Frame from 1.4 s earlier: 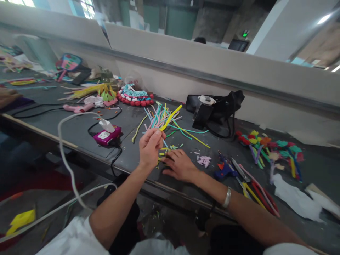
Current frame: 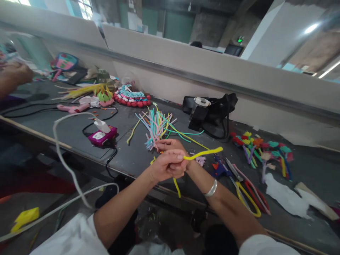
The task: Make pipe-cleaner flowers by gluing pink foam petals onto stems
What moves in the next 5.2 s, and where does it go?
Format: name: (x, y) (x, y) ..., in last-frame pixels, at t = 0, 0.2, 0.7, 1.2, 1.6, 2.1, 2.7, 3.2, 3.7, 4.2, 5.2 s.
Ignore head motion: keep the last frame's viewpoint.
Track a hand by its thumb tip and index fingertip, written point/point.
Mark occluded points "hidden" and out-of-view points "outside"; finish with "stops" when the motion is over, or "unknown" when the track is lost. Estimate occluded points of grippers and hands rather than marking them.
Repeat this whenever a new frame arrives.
yellow pipe cleaner: (187, 158) (184, 155) (182, 153) (185, 148) (187, 149) (191, 144) (207, 153) (213, 166) (213, 172) (211, 179) (213, 179)
pink pipe cleaner: hidden (153, 133) (148, 150) (196, 173) (211, 168) (224, 170) (216, 158) (215, 181) (228, 178) (234, 185) hidden
left hand: (182, 157)/(180, 166) (180, 156)/(179, 164) (178, 153)/(179, 161) (188, 142)/(190, 147) (192, 144)/(193, 150) (194, 146)/(193, 151) (209, 157)/(206, 163) (216, 168)/(213, 175) (214, 174)/(214, 179) (211, 183)/(213, 186) (211, 183)/(210, 189)
right hand: (156, 146)/(155, 144) (150, 139)/(152, 136) (171, 143)/(169, 126) (218, 182)/(215, 166) (232, 183)/(231, 169) (263, 193)/(259, 182) (241, 178)/(241, 163) (214, 185)/(213, 179) (229, 181)/(224, 175) (232, 185)/(221, 177) (218, 183)/(214, 183)

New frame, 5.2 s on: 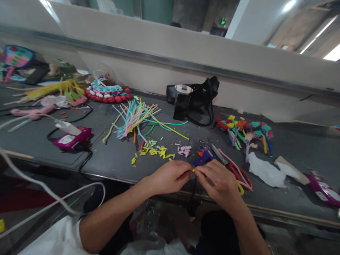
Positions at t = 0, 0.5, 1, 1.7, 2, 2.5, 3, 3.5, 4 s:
yellow pipe cleaner: (193, 170) (193, 170) (190, 164) (196, 174) (196, 176) (193, 169) (197, 176) (195, 168) (192, 167)
left hand: (191, 174)/(191, 180) (192, 171)/(193, 179) (189, 162)/(188, 170) (189, 180)/(187, 185) (194, 179)/(192, 186) (192, 169)/(190, 176) (191, 179)/(189, 184) (194, 170)/(195, 175) (191, 167)/(192, 170)
right hand: (198, 173)/(195, 173) (198, 173)/(194, 173) (194, 173)/(188, 170) (201, 173)/(198, 173) (200, 174)/(197, 179) (195, 178)/(192, 185) (201, 172)/(199, 173) (200, 168)/(199, 174) (195, 174)/(192, 178)

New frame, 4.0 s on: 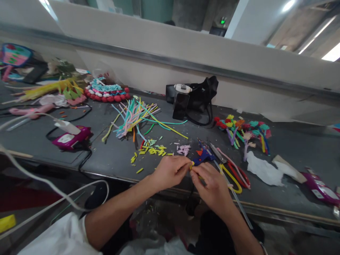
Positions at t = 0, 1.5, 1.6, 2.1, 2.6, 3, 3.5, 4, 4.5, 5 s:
yellow pipe cleaner: (191, 165) (197, 174) (197, 173) (195, 167) (193, 167) (192, 165) (190, 162) (190, 161) (188, 160) (190, 163)
pink pipe cleaner: hidden hidden hidden (205, 197) (195, 173) (198, 174) (201, 176) hidden hidden hidden
left hand: (190, 165)/(191, 169) (195, 175)/(197, 177) (195, 175)/(196, 177) (194, 167)/(195, 169) (194, 165)/(192, 166) (193, 164)/(190, 165) (192, 162)/(191, 165) (191, 161)/(191, 164) (188, 157)/(187, 160) (188, 162)/(191, 166)
right hand: (194, 172)/(191, 176) (197, 168)/(196, 174) (196, 169)/(196, 176) (192, 169)/(191, 178) (195, 167)/(195, 168) (194, 168)/(193, 167) (195, 170)/(193, 170) (191, 168)/(189, 169) (186, 170)/(186, 173) (189, 172)/(188, 175)

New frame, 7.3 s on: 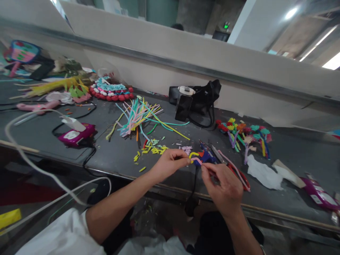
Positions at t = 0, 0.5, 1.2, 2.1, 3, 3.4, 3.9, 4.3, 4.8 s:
yellow pipe cleaner: (192, 156) (198, 165) (196, 161) (197, 162) (196, 163) (197, 167) (200, 171) (194, 160) (198, 166)
pink pipe cleaner: (199, 161) (201, 166) (205, 172) (200, 171) (193, 170) (199, 178) (207, 189) (204, 183) (208, 189)
left hand: (194, 162)/(189, 166) (200, 171)/(194, 175) (197, 166)/(195, 167) (197, 166)/(195, 169) (195, 163)/(193, 166) (193, 167)/(196, 170) (198, 170)/(198, 172) (196, 159)/(191, 162) (201, 166)/(197, 170)
right hand: (204, 168)/(202, 165) (203, 167)/(199, 164) (197, 169)/(194, 171) (204, 168)/(202, 163) (198, 170)/(195, 172) (202, 170)/(200, 170) (200, 168)/(198, 173) (205, 165)/(205, 157) (202, 166)/(201, 167)

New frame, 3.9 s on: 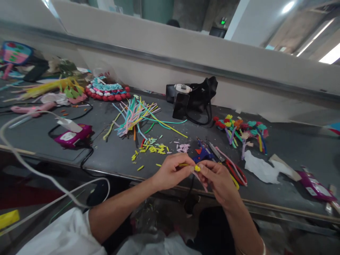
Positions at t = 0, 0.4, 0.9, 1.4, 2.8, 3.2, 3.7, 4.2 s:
yellow pipe cleaner: (197, 168) (191, 157) (195, 163) (193, 159) (194, 162) (195, 164) (192, 160) (186, 171)
pink pipe cleaner: (203, 186) (201, 179) (204, 185) (193, 166) (207, 191) (195, 171) (192, 168) hidden
left hand: (195, 167)/(194, 169) (192, 156)/(188, 159) (197, 164)/(193, 167) (192, 159)/(193, 163) (195, 163)/(192, 166) (196, 165)/(194, 168) (192, 161)/(191, 166) (190, 161)/(188, 164)
right hand: (196, 165)/(195, 171) (202, 162)/(201, 154) (199, 163)/(198, 164) (196, 164)/(195, 167) (199, 168)/(196, 163) (197, 165)/(195, 165) (194, 160)/(192, 161) (192, 160)/(191, 162)

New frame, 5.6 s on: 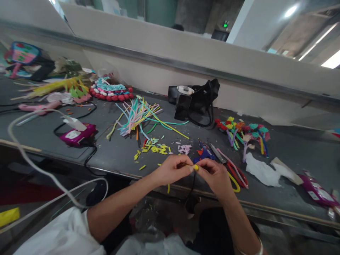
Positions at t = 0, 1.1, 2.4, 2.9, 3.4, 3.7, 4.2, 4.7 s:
yellow pipe cleaner: (195, 168) (190, 167) (169, 180) (167, 175) (168, 175) (167, 174) (186, 164) (196, 178)
pink pipe cleaner: hidden (206, 198) (207, 195) (196, 186) (195, 177) (192, 175) (194, 178) (196, 174)
left hand: (195, 169)/(192, 173) (189, 167)/(191, 167) (191, 172)/(187, 178) (188, 162)/(182, 166) (189, 163)/(186, 167) (187, 163)/(183, 166) (184, 167)/(185, 171) (191, 179)/(193, 183)
right hand: (195, 166)/(195, 169) (191, 168)/(192, 171) (189, 173)/(189, 176) (186, 176)/(183, 175) (192, 172)/(189, 175) (190, 173)/(187, 175) (189, 177)/(185, 177) (193, 170)/(193, 175)

